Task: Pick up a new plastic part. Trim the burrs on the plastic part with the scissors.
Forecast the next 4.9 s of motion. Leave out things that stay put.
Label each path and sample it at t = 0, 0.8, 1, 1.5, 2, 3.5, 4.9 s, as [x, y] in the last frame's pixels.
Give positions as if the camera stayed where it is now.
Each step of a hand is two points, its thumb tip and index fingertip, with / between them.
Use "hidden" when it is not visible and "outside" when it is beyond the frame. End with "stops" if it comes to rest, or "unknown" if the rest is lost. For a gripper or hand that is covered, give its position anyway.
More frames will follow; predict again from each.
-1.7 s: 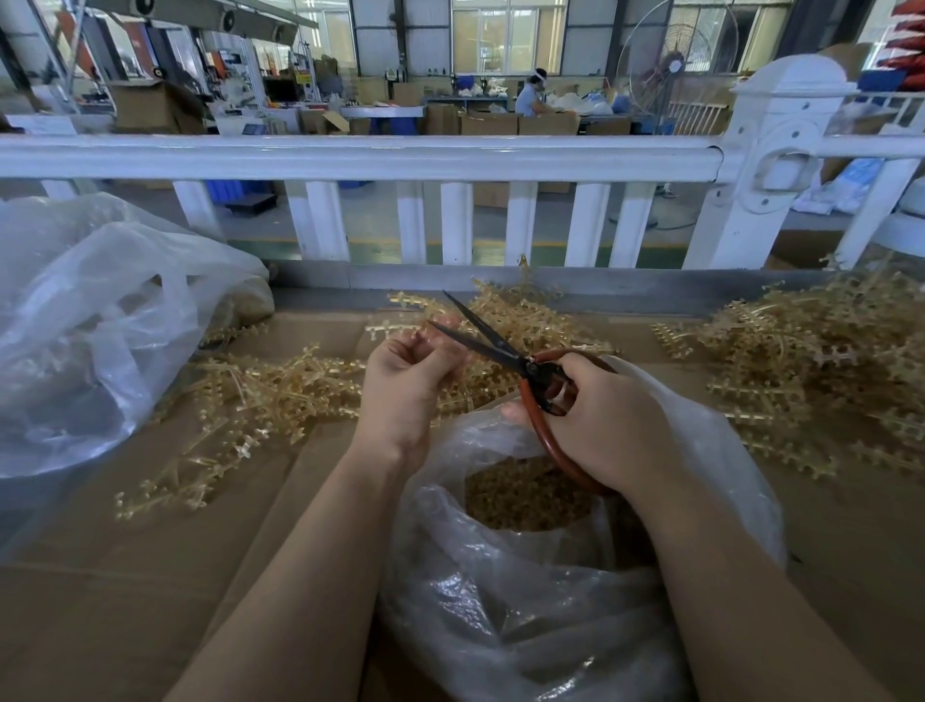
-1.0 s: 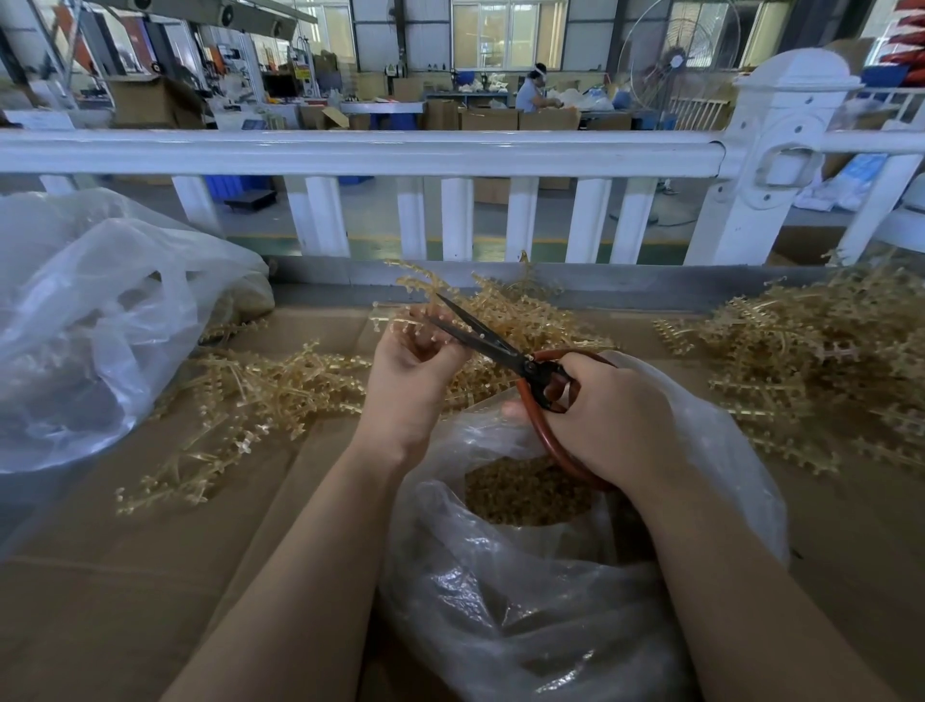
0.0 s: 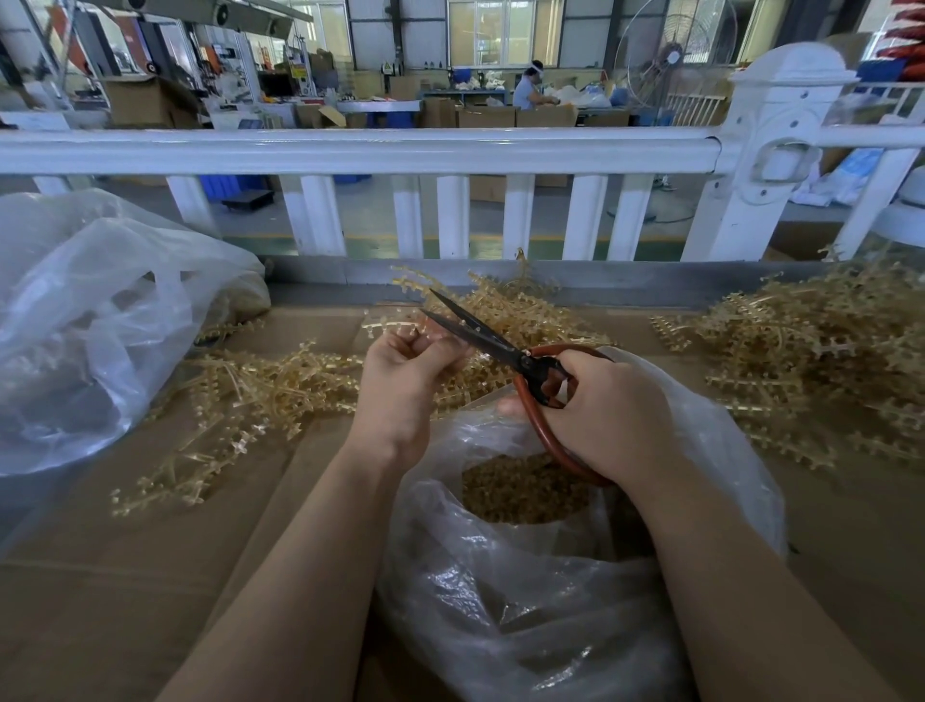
gold plastic sprig: [419, 310] [423, 310] [427, 310] [432, 308] [431, 309] [455, 323] [453, 326]

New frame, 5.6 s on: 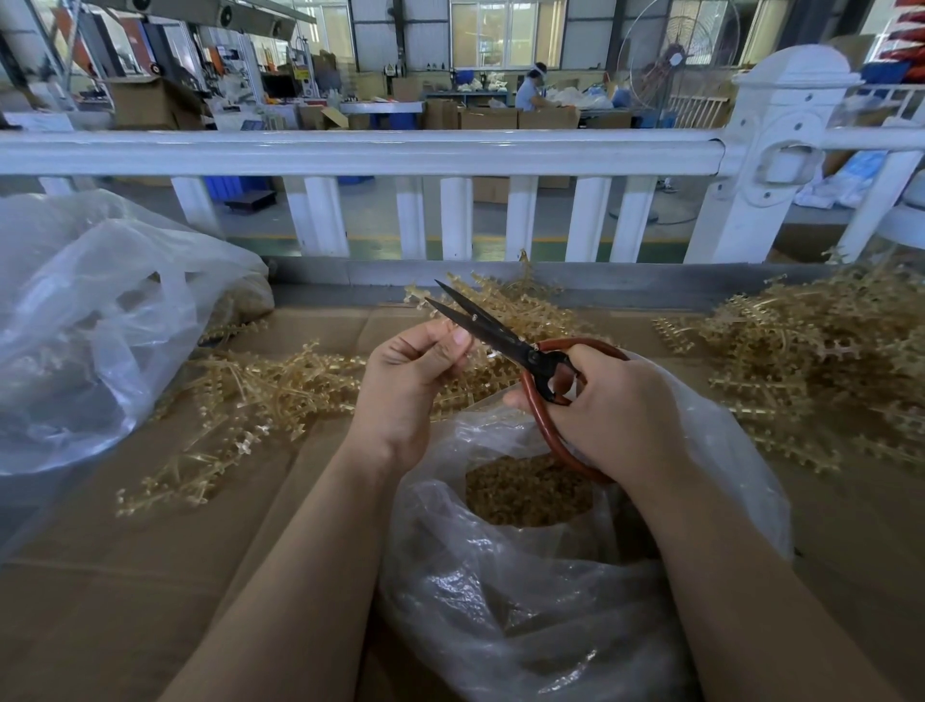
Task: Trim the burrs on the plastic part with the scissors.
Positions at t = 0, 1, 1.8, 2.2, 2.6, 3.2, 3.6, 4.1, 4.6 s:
gold plastic sprig: [457, 327] [489, 352] [475, 351] [481, 353] [480, 352] [471, 351] [469, 352] [476, 352] [485, 362]
left hand: [473, 339]/[475, 351] [498, 357]/[501, 359] [467, 344]/[477, 337] [479, 346]/[485, 345] [480, 344]/[475, 349] [461, 330]/[470, 334] [448, 323]/[470, 332] [462, 325]/[484, 327] [470, 350]/[490, 341]
right hand: [507, 383]/[555, 389] [517, 373]/[532, 382] [499, 395]/[540, 378] [507, 381]/[553, 384] [508, 383]/[553, 390] [506, 386]/[547, 384] [506, 383]/[546, 383] [507, 385]/[546, 376] [499, 391]/[533, 376]

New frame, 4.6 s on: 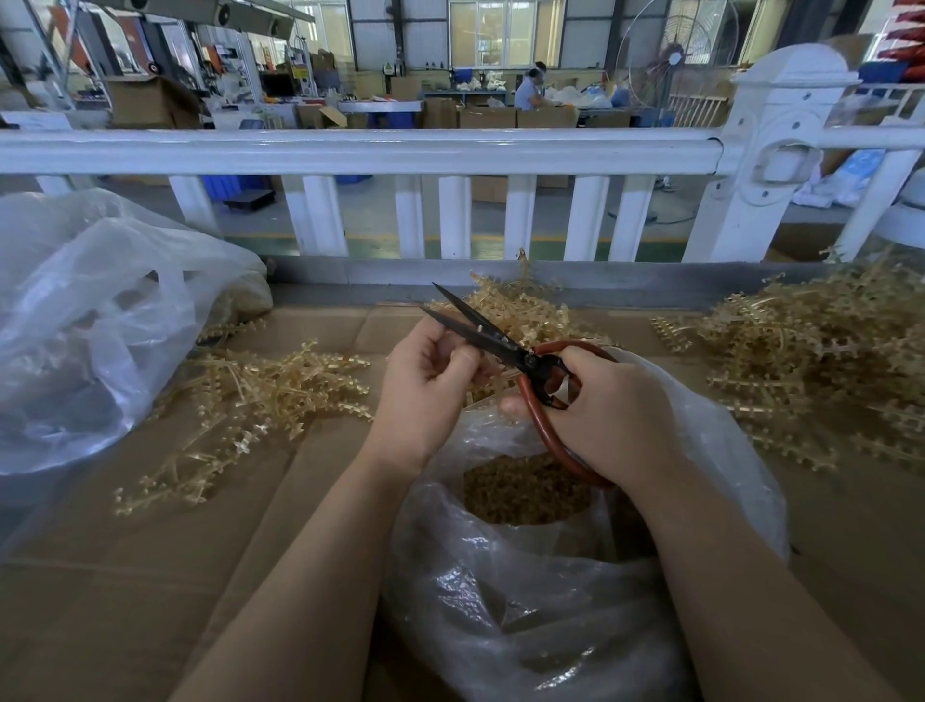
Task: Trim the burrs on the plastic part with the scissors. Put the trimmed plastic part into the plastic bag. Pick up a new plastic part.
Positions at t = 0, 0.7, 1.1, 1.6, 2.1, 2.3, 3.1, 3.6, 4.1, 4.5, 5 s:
red-handled scissors: [530, 362] [539, 355] [530, 359] [543, 349] [568, 326] [558, 334] [533, 359] stops
gold plastic sprig: [484, 360] [485, 355] [488, 359] [470, 354] [432, 296] [382, 304] [401, 306] [430, 297] [430, 299] [429, 298] [419, 308]
left hand: [470, 348]/[489, 339] [467, 335]/[477, 337] [479, 350]/[482, 352] [502, 380]/[509, 390] [444, 323]/[452, 322] [438, 323]/[446, 314] [461, 337]/[456, 326] [469, 343]/[475, 331] [470, 344]/[479, 327] [464, 343]/[473, 330] [467, 342]/[472, 347]
right hand: [499, 389]/[533, 374] [506, 384]/[544, 395] [512, 383]/[522, 391] [527, 372]/[541, 383] [542, 346]/[555, 343] [532, 354]/[546, 342] [502, 388]/[537, 371] [499, 395]/[535, 368] [502, 387]/[532, 374] [495, 398]/[545, 399] [505, 392]/[553, 399]

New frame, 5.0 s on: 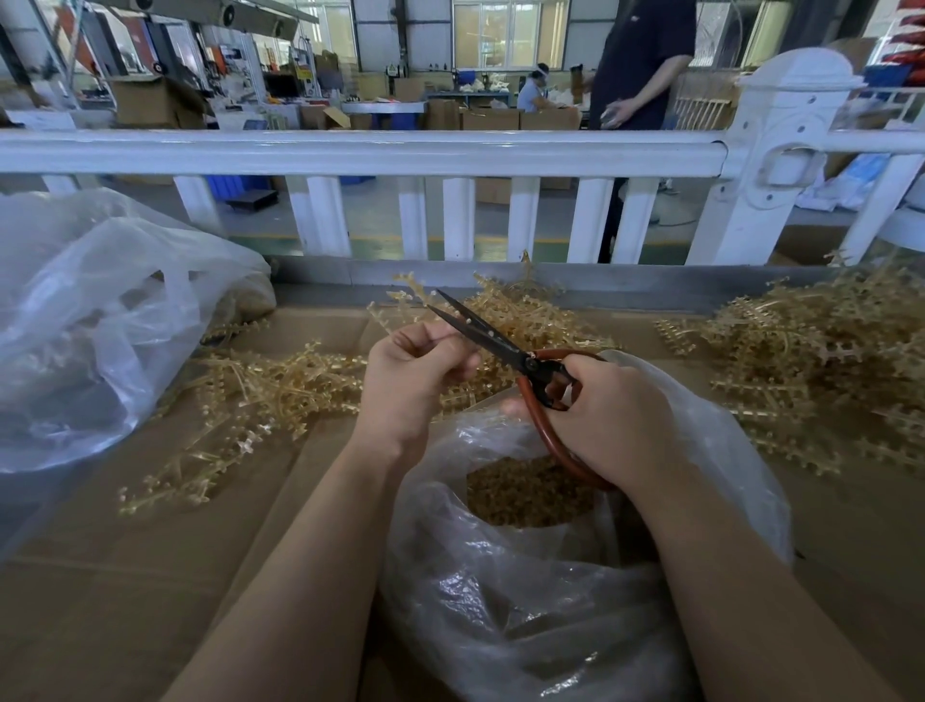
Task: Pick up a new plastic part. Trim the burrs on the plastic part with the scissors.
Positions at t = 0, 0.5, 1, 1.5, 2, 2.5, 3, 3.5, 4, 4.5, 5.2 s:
red-handled scissors: [532, 368] [535, 365] [534, 367] [535, 365] [554, 346] [568, 336] [565, 333] [562, 337] [543, 359] [558, 355] [535, 379]
gold plastic sprig: [423, 311] [431, 312] [432, 313] [441, 316] [486, 352] [495, 349] [501, 350] [502, 358] [469, 348] [469, 381] [460, 365]
left hand: [470, 345]/[476, 351] [478, 355]/[485, 354] [480, 352]/[486, 355] [480, 350]/[483, 354] [517, 378]/[516, 365] [509, 359]/[458, 317] [506, 360]/[482, 351] [505, 360]/[491, 354] [498, 350]/[485, 353] [502, 374]/[494, 375] [468, 369]/[463, 357]
right hand: [509, 395]/[556, 403] [506, 391]/[546, 377] [507, 390]/[545, 386] [505, 390]/[546, 392] [518, 366]/[533, 383] [532, 361]/[541, 374] [526, 358]/[537, 367] [523, 364]/[531, 380] [518, 383]/[525, 393] [517, 373]/[543, 376] [508, 413]/[537, 392]

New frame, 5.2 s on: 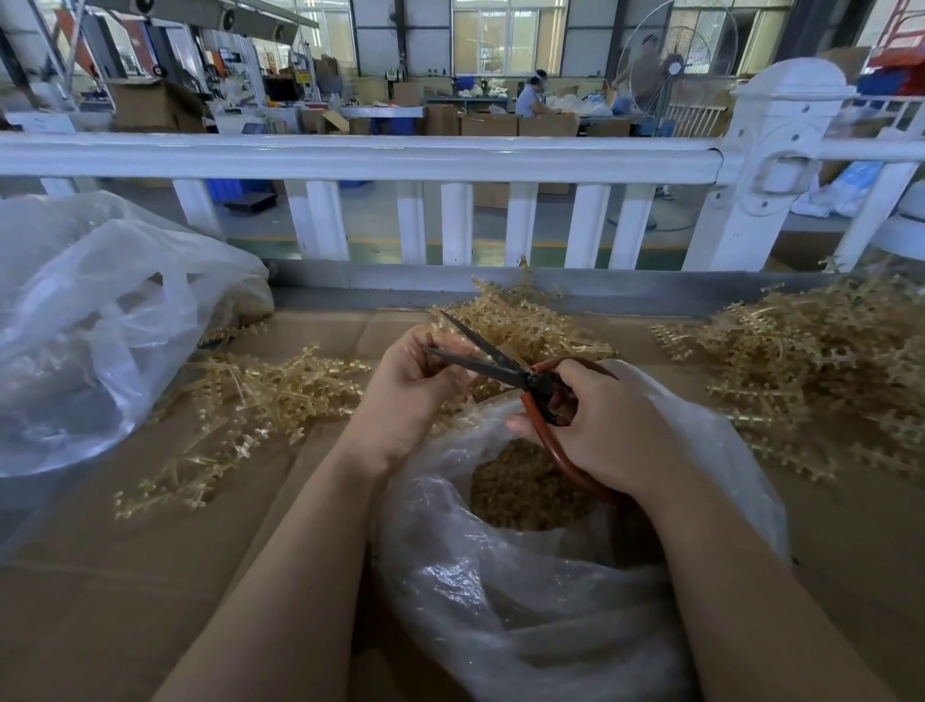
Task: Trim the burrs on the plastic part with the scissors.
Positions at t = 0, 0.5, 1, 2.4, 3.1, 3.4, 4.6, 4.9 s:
gold plastic sprig: [460, 369] [457, 360] [457, 359] [468, 360] [471, 369] [472, 375] stops
left hand: [467, 373]/[463, 361] [466, 368]/[449, 350] [471, 367]/[449, 348] [475, 361]/[472, 349] [472, 360]/[482, 356] [484, 369]/[491, 361] [477, 366]/[493, 368] [477, 362]/[487, 355]
right hand: [507, 417]/[536, 397] [502, 417]/[541, 405] [502, 418]/[546, 413] [504, 411]/[548, 410] [504, 410]/[547, 403] [505, 411]/[540, 395] [506, 413]/[548, 402] [510, 401]/[555, 405]

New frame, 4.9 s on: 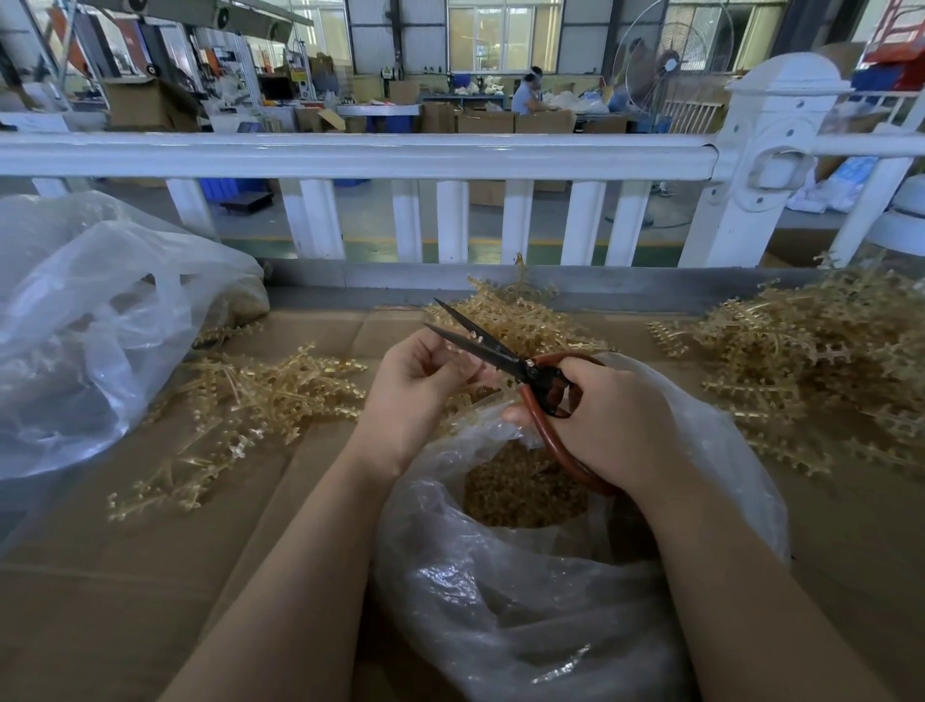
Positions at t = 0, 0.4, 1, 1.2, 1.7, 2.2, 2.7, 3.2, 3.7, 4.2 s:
red-handled scissors: [530, 375] [534, 375] [532, 378] [531, 377] [530, 375] [529, 373] [530, 373] [541, 366] [533, 360] [601, 324]
gold plastic sprig: [471, 376] [472, 375] [468, 382] [467, 382] [471, 379] [470, 378] [471, 377] [475, 373] [498, 382] [519, 377]
left hand: [472, 360]/[482, 353] [462, 351]/[475, 362] [459, 354]/[478, 361] [463, 357]/[480, 365] [463, 351]/[475, 366] [470, 352]/[485, 362] [471, 351]/[483, 366] [461, 343]/[471, 359] [509, 366]/[522, 364] [500, 369]/[475, 338]
right hand: [504, 399]/[550, 402] [504, 400]/[542, 396] [500, 411]/[534, 389] [497, 419]/[537, 396] [503, 409]/[546, 403] [500, 410]/[534, 390] [505, 404]/[540, 395] [511, 397]/[535, 398] [502, 394]/[510, 385] [549, 351]/[550, 360]

